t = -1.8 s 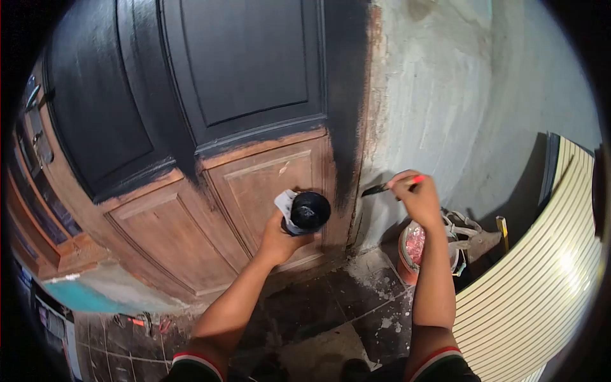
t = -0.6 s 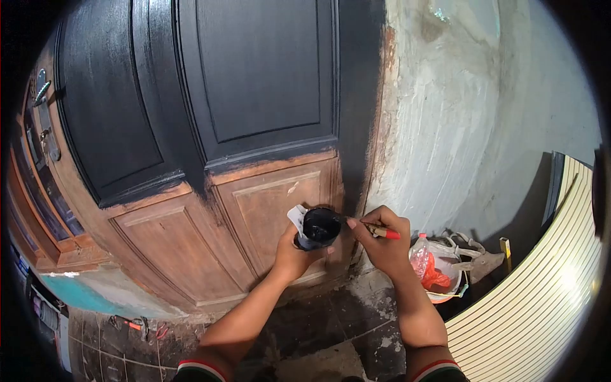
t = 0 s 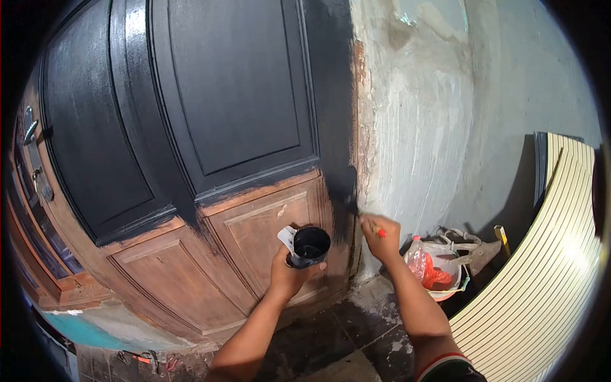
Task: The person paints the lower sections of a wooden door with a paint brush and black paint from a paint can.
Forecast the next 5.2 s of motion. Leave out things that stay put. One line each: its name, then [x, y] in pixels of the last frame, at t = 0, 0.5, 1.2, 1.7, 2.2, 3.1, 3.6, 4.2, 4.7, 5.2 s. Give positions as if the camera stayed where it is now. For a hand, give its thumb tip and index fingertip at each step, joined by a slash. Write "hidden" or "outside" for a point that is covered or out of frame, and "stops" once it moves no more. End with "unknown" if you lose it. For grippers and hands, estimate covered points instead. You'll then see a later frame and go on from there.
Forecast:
can of black paint: [309, 246] [307, 245] [299, 242] [290, 228] [288, 226] [283, 220] [275, 220] [296, 230] [306, 237] [300, 227]
paint brush with red-tipped handle: [368, 223] [378, 149] [366, 217] [372, 83] [370, 180] [376, 30] [396, 223] [373, 179] [325, 223] [381, 116]
left hand: [324, 266]/[311, 240] [322, 265]/[308, 238] [316, 262]/[300, 237] [310, 248]/[295, 223] [307, 245]/[294, 220] [304, 241]/[289, 215] [294, 241]/[279, 214] [312, 256]/[298, 219] [324, 264]/[312, 221] [315, 250]/[301, 218]
right hand: [362, 219]/[363, 216] [374, 151]/[375, 146] [361, 215]/[361, 210] [366, 81]/[367, 82] [367, 182]/[370, 188] [366, 35]/[367, 31] [399, 230]/[394, 231] [355, 191]/[360, 188] [315, 236]/[321, 228] [362, 108]/[366, 113]

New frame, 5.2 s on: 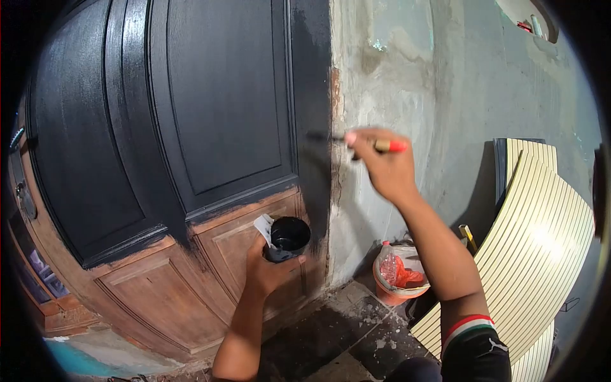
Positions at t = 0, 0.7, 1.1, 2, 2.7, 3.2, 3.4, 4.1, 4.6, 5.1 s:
can of black paint: [286, 239] [278, 237] [278, 236] [273, 234] [286, 242] [288, 240] [282, 235] stops
paint brush with red-tipped handle: [361, 142] [355, 76] [348, 80] [349, 108] [337, 189] [312, 208] [319, 212] [355, 86] [355, 70] [350, 124]
left hand: [302, 258]/[286, 231] [294, 255]/[278, 229] [294, 255]/[278, 230] [290, 256]/[275, 226] [299, 264]/[277, 226] [303, 262]/[280, 224] [298, 255]/[276, 225] [296, 254]/[276, 228] stops
right hand: [347, 137]/[348, 140] [350, 75]/[351, 76] [345, 83]/[347, 81] [342, 100]/[345, 106] [324, 187]/[334, 198] [297, 213]/[310, 219] [305, 209]/[312, 217] [353, 76]/[354, 83] [354, 63]/[354, 70] [347, 119]/[352, 127]

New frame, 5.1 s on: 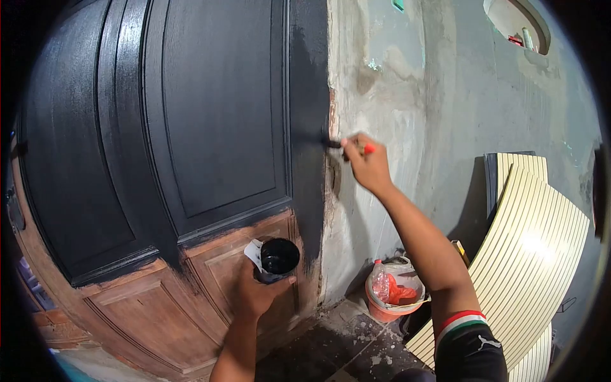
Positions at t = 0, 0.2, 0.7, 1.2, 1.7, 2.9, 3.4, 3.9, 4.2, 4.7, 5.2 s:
can of black paint: [276, 260] [276, 259] [275, 259] [273, 256] [270, 255] [263, 257] [264, 261] [260, 259] [258, 257] [258, 256] [252, 255]
paint brush with red-tipped handle: [347, 146] [346, 152] [345, 165] [347, 92] [351, 89] [347, 163] [331, 233] [336, 239] [345, 177] [338, 219] [325, 261]
left hand: [293, 279]/[270, 254] [292, 278]/[270, 252] [294, 279]/[273, 250] [291, 275]/[269, 250] [288, 277]/[268, 248] [284, 279]/[267, 250] [283, 282]/[265, 254] [281, 281]/[260, 249] [280, 278]/[259, 246] [280, 278]/[260, 247] [274, 278]/[252, 243]
right hand: [344, 142]/[348, 150] [341, 143]/[348, 152] [339, 162]/[345, 168] [342, 87]/[345, 93] [349, 82]/[348, 92] [343, 159]/[339, 162] [325, 231]/[330, 237] [334, 237]/[334, 242] [341, 178]/[338, 180] [330, 213]/[335, 224] [320, 266]/[318, 260]

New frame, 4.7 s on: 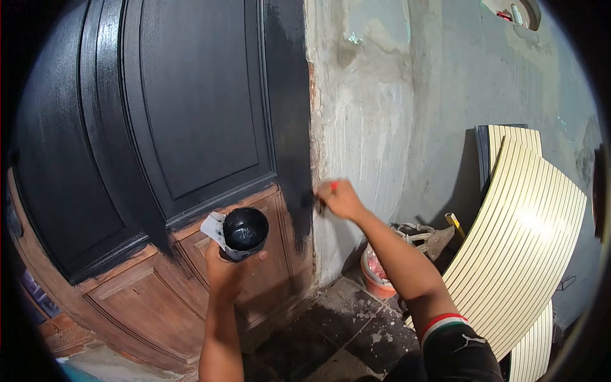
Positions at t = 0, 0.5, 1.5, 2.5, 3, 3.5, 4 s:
can of black paint: [243, 233] [236, 232] [217, 227] [225, 230] [252, 249] [281, 262] [276, 259]
paint brush with red-tipped handle: [325, 193] [315, 237] [299, 91] [312, 96] [316, 250] [320, 251] [324, 225]
left hand: [267, 254]/[245, 224] [260, 254]/[237, 220] [239, 248]/[215, 215] [250, 249]/[225, 217] [272, 267]/[249, 245] [298, 274]/[278, 258] [295, 272]/[275, 253]
right hand: [317, 187]/[323, 199] [310, 242]/[308, 236] [296, 87]/[295, 89] [307, 93]/[304, 95] [315, 252]/[315, 251] [319, 252]/[317, 253] [323, 224]/[317, 222]

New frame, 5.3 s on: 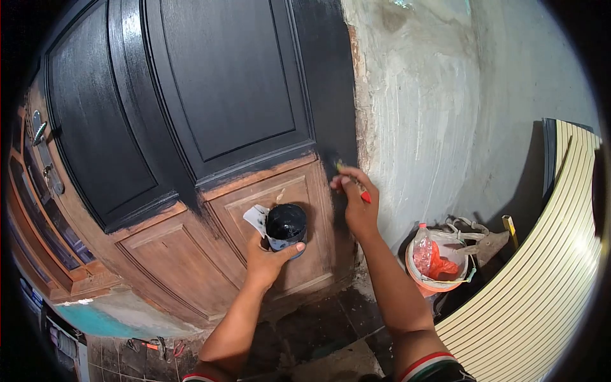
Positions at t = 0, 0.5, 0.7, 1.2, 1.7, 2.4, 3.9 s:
can of black paint: [284, 227] [285, 226] [289, 229] [288, 228] [286, 223] [291, 224] [279, 201]
paint brush with red-tipped handle: [350, 180] [349, 182] [334, 167] [349, 186] [360, 210] [370, 196] [369, 148]
left hand: [303, 244]/[285, 222] [300, 244]/[284, 221] [305, 246]/[289, 223] [305, 246]/[288, 222] [302, 240]/[284, 218] [307, 241]/[291, 219] [301, 224]/[286, 193]
right hand: [344, 175]/[337, 171] [342, 177]/[337, 176] [330, 169]/[326, 167] [343, 183]/[339, 184] [354, 206]/[351, 214] [368, 187]/[360, 187] [359, 138]/[362, 163]

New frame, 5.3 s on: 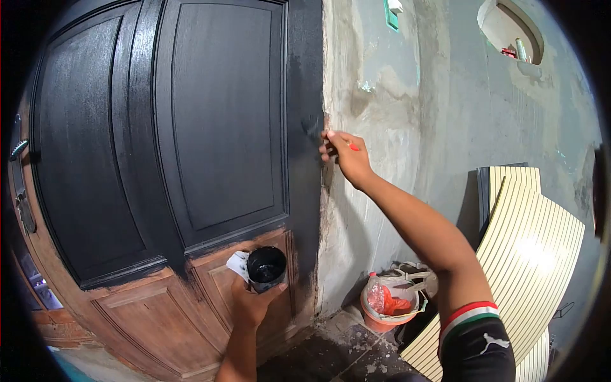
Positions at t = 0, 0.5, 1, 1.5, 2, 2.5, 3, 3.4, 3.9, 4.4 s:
can of black paint: [265, 268] [263, 265] [269, 268] [268, 269] [251, 264] [236, 268] [248, 278] [266, 283] [277, 283] [276, 286]
paint brush with red-tipped handle: [331, 137] [325, 49] [334, 157] [330, 132] [304, 95] [315, 250] [313, 280] [335, 245] [319, 276] [323, 296]
left hand: [285, 286]/[265, 263] [284, 282]/[262, 259] [287, 285]/[265, 262] [286, 286]/[265, 263] [268, 279]/[249, 255] [254, 282]/[236, 257] [262, 288]/[240, 267] [281, 294]/[261, 278] [291, 297]/[273, 281] [292, 299]/[275, 283]
right hand: [327, 131]/[319, 140] [319, 40]/[314, 51] [331, 150]/[329, 158] [323, 125]/[319, 139] [292, 87]/[297, 101] [309, 246]/[304, 248] [313, 280]/[307, 279] [333, 243]/[324, 238] [317, 273]/[316, 279] [326, 288]/[325, 294]

